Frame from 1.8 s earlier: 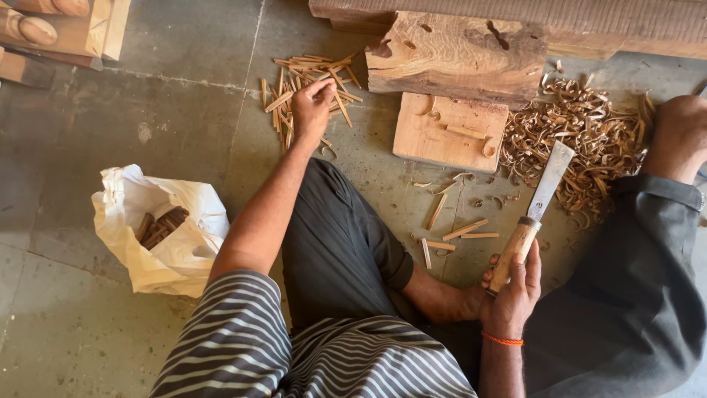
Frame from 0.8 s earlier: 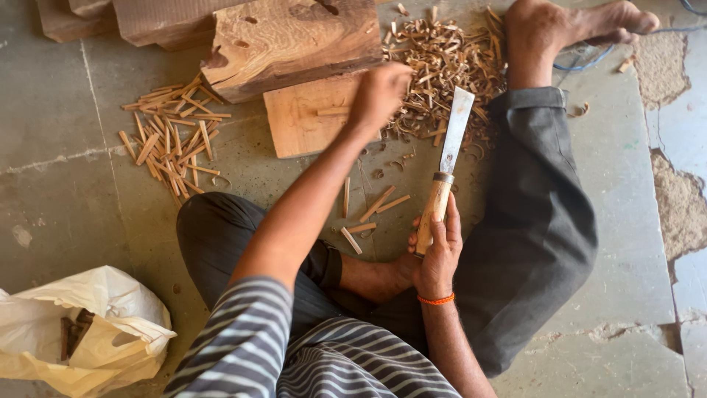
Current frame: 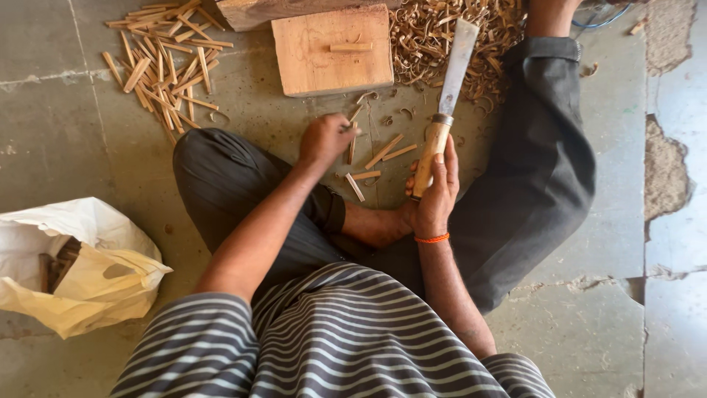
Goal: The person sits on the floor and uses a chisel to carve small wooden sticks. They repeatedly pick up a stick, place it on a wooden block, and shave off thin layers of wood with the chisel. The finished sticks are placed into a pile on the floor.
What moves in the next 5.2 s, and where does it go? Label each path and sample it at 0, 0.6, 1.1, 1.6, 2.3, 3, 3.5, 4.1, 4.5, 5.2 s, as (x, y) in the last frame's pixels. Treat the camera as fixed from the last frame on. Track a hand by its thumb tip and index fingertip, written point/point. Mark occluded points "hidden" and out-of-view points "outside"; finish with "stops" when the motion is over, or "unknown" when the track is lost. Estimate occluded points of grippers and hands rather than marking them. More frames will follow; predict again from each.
wood-handled chisel: (444, 114) (437, 118) (418, 120) (398, 119) (371, 78) (393, 118) (374, 75) (372, 80) (419, 109) (390, 120)
small wooden stick: (352, 146) (340, 23) (353, 30) stops
left hand: (356, 132)/(347, 131) (354, 40)/(361, 38) (368, 63)/(363, 46) (366, 62)/(359, 23) (357, 54)/(368, 45) (365, 60)/(362, 34) (359, 56)/(367, 50) (359, 56)/(367, 46) (372, 64)/(366, 49) (366, 58)/(366, 51)
right hand: (439, 158)/(447, 135) (433, 160)/(444, 137) (420, 158)/(431, 137) (404, 159)/(413, 136) (378, 111)/(386, 92) (402, 157)/(408, 136) (381, 120)/(390, 98) (380, 112)/(388, 95) (421, 147)/(432, 124) (396, 158)/(406, 139)

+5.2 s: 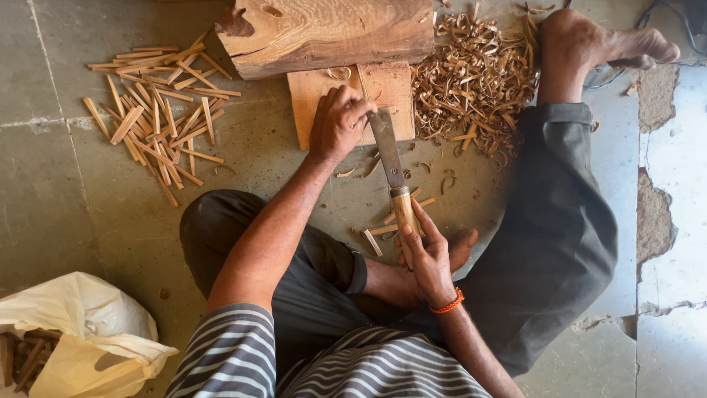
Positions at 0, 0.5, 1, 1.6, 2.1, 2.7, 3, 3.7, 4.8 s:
wood-handled chisel: (397, 185) (384, 136) (417, 178) (398, 182) (390, 134) (408, 165) (390, 154) (472, 191) (486, 185)
left hand: (369, 112)/(372, 108) (366, 111)/(373, 100) (377, 118)/(370, 104) (367, 109)/(373, 101) (370, 107)/(369, 96) (369, 109)/(376, 89) (368, 110)/(373, 81) (243, 97)/(235, 88) (352, 180)/(349, 176)
right hand: (405, 228)/(410, 203) (394, 176)/(399, 152) (422, 219)/(426, 193) (406, 223)/(412, 197) (399, 175)/(403, 151) (414, 209)/(419, 183) (397, 194)/(404, 169) (464, 233)/(474, 207) (476, 228)/(484, 202)

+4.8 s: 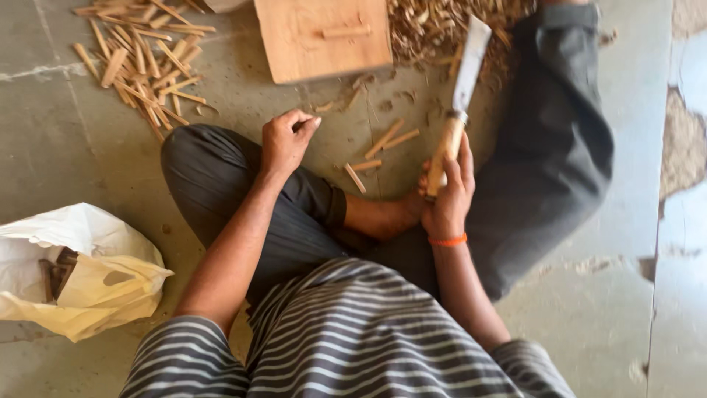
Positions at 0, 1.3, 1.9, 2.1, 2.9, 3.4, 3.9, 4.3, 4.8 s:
wood-handled chisel: (458, 111) (455, 120) (449, 114) (445, 108) (378, 102) (346, 60) (394, 131) stops
small wooden stick: (388, 135) (384, 116) (349, 31) (338, 6) (339, 5) (331, 15) (322, 27) (426, 12) outside
left hand: (319, 119)/(316, 116) (381, 110)/(383, 106) (344, 1)/outside (351, 31)/(340, 24) (343, 35)/(344, 14) (317, 34)/(323, 23) (313, 39)/(307, 24) (392, 23)/(399, 16) (408, 21)/(405, 10)
right hand: (448, 159)/(461, 132) (441, 161)/(455, 138) (441, 149)/(455, 128) (435, 145)/(450, 124) (385, 141)/(396, 119) (364, 100)/(372, 78) (404, 170)/(411, 145) (404, 171)/(414, 149) (402, 167)/(412, 143)

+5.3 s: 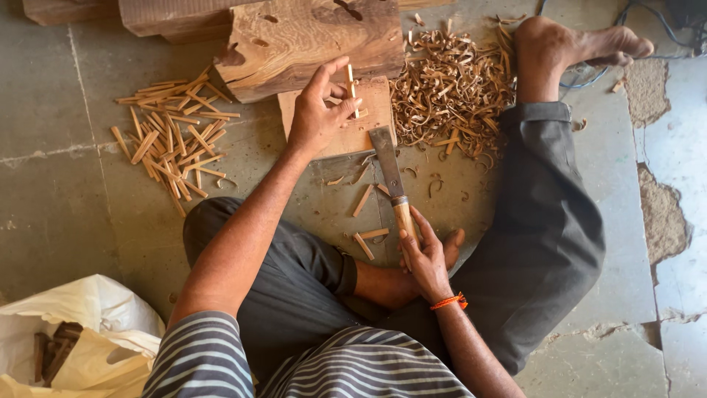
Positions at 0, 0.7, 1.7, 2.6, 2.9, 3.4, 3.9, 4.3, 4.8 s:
wood-handled chisel: (398, 197) (395, 192) (380, 176) (361, 152) (362, 144) (419, 179) (388, 181) (370, 149) (703, 138)
small wooden stick: (352, 88) (346, 97) (338, 93) hidden hidden (344, 95) (348, 93) (348, 88) hidden
left hand: (359, 100)/(347, 63) (347, 115)/(339, 115) (343, 119)/(339, 96) (347, 103)/(349, 96) (350, 116)/(358, 108) (362, 119)/(353, 107) (353, 115)/(353, 104) (352, 117)/(357, 113) (365, 115)/(358, 100)
right hand: (403, 232)/(410, 208) (401, 228)/(409, 205) (391, 217)/(398, 193) (373, 186)/(382, 163) (368, 179)/(377, 158) (420, 217)/(430, 192) (397, 221)/(404, 197) (378, 195)/(388, 171) (593, 188)/(640, 163)

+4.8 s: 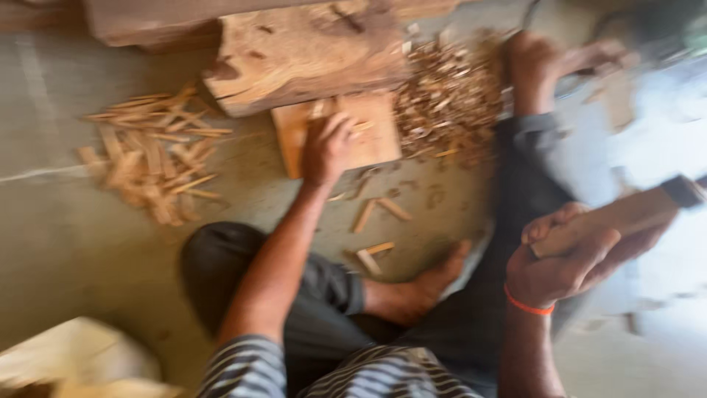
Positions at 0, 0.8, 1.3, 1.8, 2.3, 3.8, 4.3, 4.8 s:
wood-handled chisel: (679, 192) (391, 210) (395, 213) (400, 212) outside (379, 199) (365, 160) (368, 167)
left hand: (354, 133)/(348, 119) (354, 147)/(362, 138) (327, 152)/(339, 153) (319, 152)/(332, 151) (341, 153)/(345, 142) (345, 132)/(351, 126) (347, 129)/(355, 123) (349, 129)/(353, 114)
right hand: (591, 229)/(622, 205) (397, 248)/(402, 225) (400, 250)/(406, 220) (402, 250)/(409, 219) (663, 328)/outside (391, 240)/(397, 215) (373, 206)/(379, 181) (378, 204)/(383, 181)

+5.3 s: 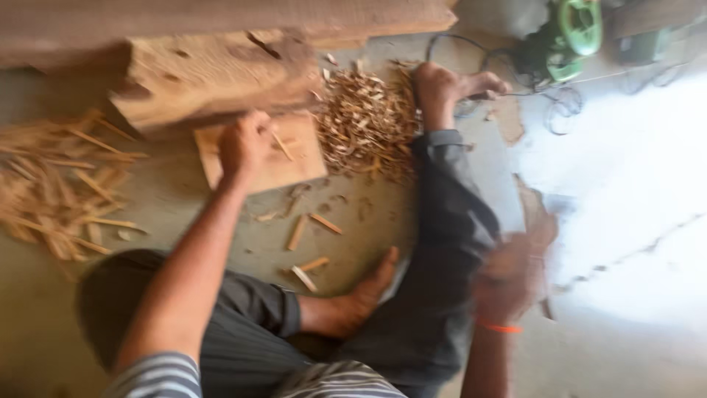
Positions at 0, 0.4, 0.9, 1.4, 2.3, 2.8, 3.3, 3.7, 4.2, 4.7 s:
wood-handled chisel: (538, 227) (432, 211) (325, 195) (314, 201) (316, 178) (334, 201) (309, 196) (310, 196) (310, 199) (335, 209)
small wooden stick: (281, 145) (274, 135) (265, 123) (265, 120) (268, 126) (272, 127) (271, 125) stops
left hand: (282, 118)/(275, 113) (286, 161)/(279, 140) (277, 149)/(267, 124) (272, 143)/(278, 139) (275, 147)/(270, 130) (282, 151)/(277, 139) (275, 149)/(278, 145) (273, 150)/(278, 144) (274, 149)/(279, 146) (276, 148)/(273, 131)
right hand: (519, 226)/(521, 205) (515, 195)/(527, 171) (339, 233)/(342, 209) (326, 234)/(329, 210) (333, 205)/(327, 195) (351, 237)/(350, 212) (319, 223)/(320, 201) (325, 230)/(325, 207) (321, 224)/(321, 202) (347, 247)/(346, 225)

